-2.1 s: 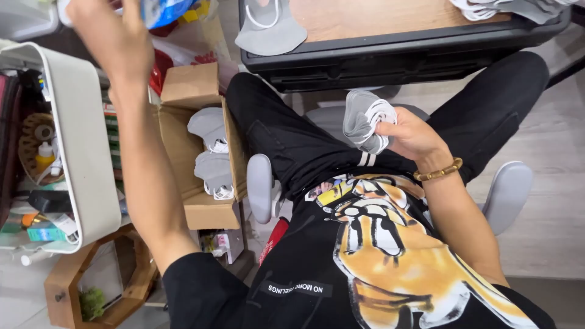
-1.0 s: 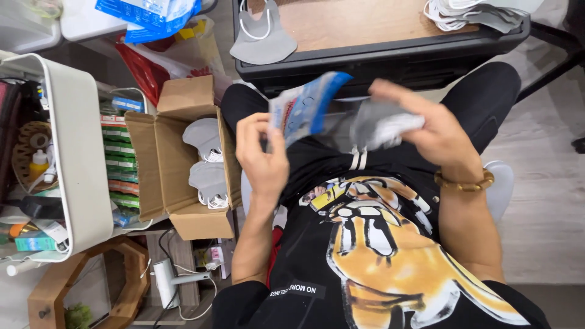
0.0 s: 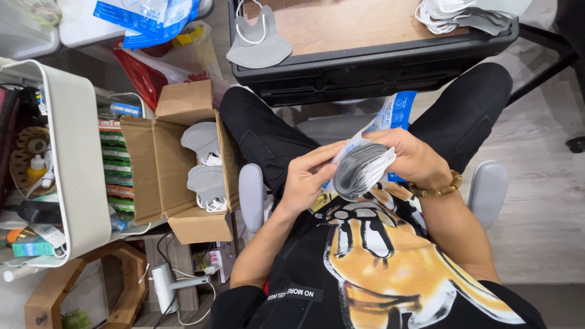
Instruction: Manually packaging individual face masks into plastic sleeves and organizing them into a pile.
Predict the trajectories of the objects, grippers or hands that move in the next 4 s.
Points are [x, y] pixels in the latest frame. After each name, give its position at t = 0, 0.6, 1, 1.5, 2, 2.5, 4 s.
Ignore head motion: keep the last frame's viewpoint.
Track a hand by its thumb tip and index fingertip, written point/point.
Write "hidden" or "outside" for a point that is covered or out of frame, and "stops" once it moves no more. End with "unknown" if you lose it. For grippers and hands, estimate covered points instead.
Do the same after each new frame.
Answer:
bundle of gray face masks: [362, 169] [351, 147] [362, 145] [372, 163] [365, 146] [338, 134] hidden
blue and white plastic sleeve: [384, 128] [328, 120] [301, 122] [329, 128] [319, 123] [333, 125] [352, 174]
left hand: [342, 164]/[347, 145] [322, 140]/[320, 153] [338, 143]/[331, 156] [344, 144]/[333, 157] [347, 149]/[341, 158] [323, 135]/[323, 145] [348, 174]/[344, 167]
right hand: [371, 170]/[360, 166] [366, 149]/[353, 137] [372, 154]/[370, 143] [373, 162]/[350, 157] [371, 153]/[364, 142] [357, 140]/[364, 111] [357, 166]/[360, 168]

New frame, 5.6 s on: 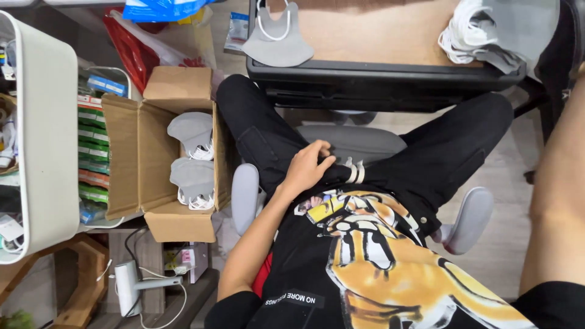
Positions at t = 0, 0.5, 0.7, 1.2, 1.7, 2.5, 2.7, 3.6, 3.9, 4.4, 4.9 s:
gray face mask: [278, 43] [278, 43] [278, 43] [280, 40] [384, 130] [408, 24] [389, 30] [401, 6] stops
gray face mask: [523, 27] [523, 27] [523, 27] [523, 27] [523, 27] [523, 27] [523, 27] [509, 9] [512, 8] [511, 7] [506, 8]
left hand: [333, 159]/[329, 148] [331, 157]/[330, 147] [330, 152]/[330, 144] [272, 74]/[278, 49] [387, 165]/[389, 150] [344, 11]/[345, 0] [328, 19]/[328, 22] [353, 32]/[349, 8] stops

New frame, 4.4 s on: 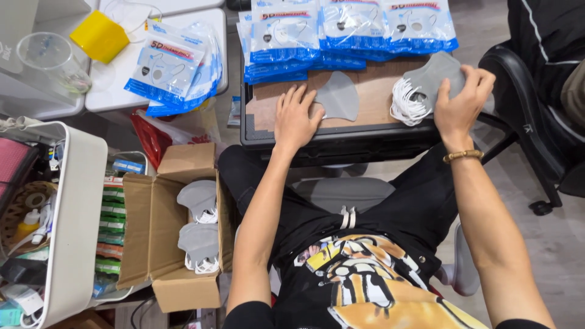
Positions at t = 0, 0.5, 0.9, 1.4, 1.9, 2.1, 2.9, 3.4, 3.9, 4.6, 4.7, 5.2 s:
gray face mask: [437, 79] [435, 79] [433, 81] [433, 79] [435, 74] [372, 89] [334, 98] [333, 91] [336, 92] [335, 95] stops
left hand: [322, 109]/[315, 92] [321, 109]/[313, 92] [321, 109]/[313, 93] [321, 110]/[313, 92] [320, 108]/[313, 92] [310, 94]/[304, 82] [320, 98]/[318, 91] [321, 97]/[307, 77] [303, 100]/[299, 91] [303, 111]/[300, 99] [301, 113]/[298, 97] [317, 112]/[308, 90]
right hand: [448, 82]/[461, 71] [446, 81]/[461, 72] [441, 81]/[464, 74] [441, 80]/[463, 73] [452, 67]/[456, 80] [393, 83]/[396, 87] [353, 92]/[353, 80] [353, 93]/[354, 84] [355, 96]/[355, 86] stops

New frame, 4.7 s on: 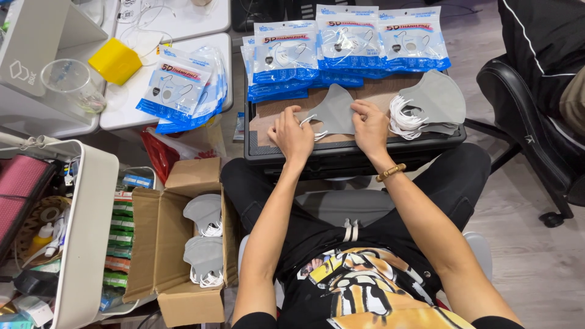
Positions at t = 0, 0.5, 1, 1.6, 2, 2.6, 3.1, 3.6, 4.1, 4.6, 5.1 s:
gray face mask: [436, 98] [436, 98] [436, 98] [430, 91] [429, 93] [429, 94] [421, 91] [340, 119] [336, 111] [335, 115] [333, 116]
left hand: [303, 128]/[300, 113] [317, 126]/[308, 106] [330, 133]/[328, 119] [339, 129]/[331, 123] [338, 130]/[330, 122] [339, 131]/[329, 122] [336, 128]/[328, 119] [315, 119]/[310, 99] [316, 118]/[308, 100] [314, 117]/[315, 112] [320, 121]/[311, 108]
right hand: [356, 114]/[352, 104] [356, 115]/[352, 104] [387, 98]/[387, 88] [436, 99]/[457, 89] [440, 95]/[457, 88] [440, 95]/[457, 84] [430, 86]/[440, 86] [348, 111]/[353, 118] [357, 112]/[357, 110] [352, 115]/[354, 109] [351, 118]/[354, 113]

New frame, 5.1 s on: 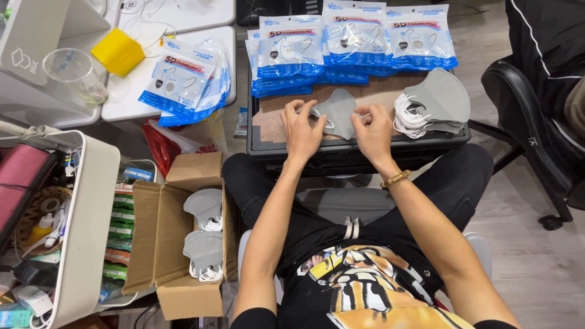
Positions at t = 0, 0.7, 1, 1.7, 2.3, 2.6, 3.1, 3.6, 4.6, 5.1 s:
gray face mask: [441, 95] [432, 89] stops
right hand: [356, 115]/[358, 110] [446, 86]/[458, 75] [446, 87]/[459, 77] [447, 87]/[460, 81] [446, 86]/[457, 82] [445, 86]/[459, 76] [444, 88]/[457, 79] [445, 86]/[458, 80] [451, 86]/[455, 85] [455, 86]/[457, 85]

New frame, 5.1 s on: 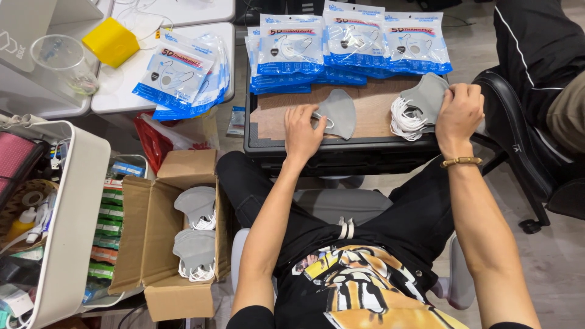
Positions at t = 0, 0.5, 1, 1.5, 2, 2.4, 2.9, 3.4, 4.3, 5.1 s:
gray face mask: [426, 96] [426, 96] [425, 96] [426, 96] [427, 94] [426, 95] [424, 96] [423, 98] [428, 100] [398, 84]
left hand: [323, 117]/[318, 109] [323, 117]/[319, 111] [323, 117]/[319, 111] [324, 117]/[319, 111] [324, 117]/[319, 111] [324, 117]/[319, 111] [325, 118]/[319, 112] [325, 118]/[320, 112] [326, 118]/[321, 112] [321, 104]/[324, 91]
right hand: [448, 92]/[451, 91] [447, 92]/[453, 90] [451, 92]/[452, 92] [452, 92]/[453, 93] [451, 89]/[456, 91] [441, 91]/[449, 91] [436, 92]/[448, 91] [437, 93]/[447, 93] [434, 111]/[450, 99] [415, 89]/[438, 73]

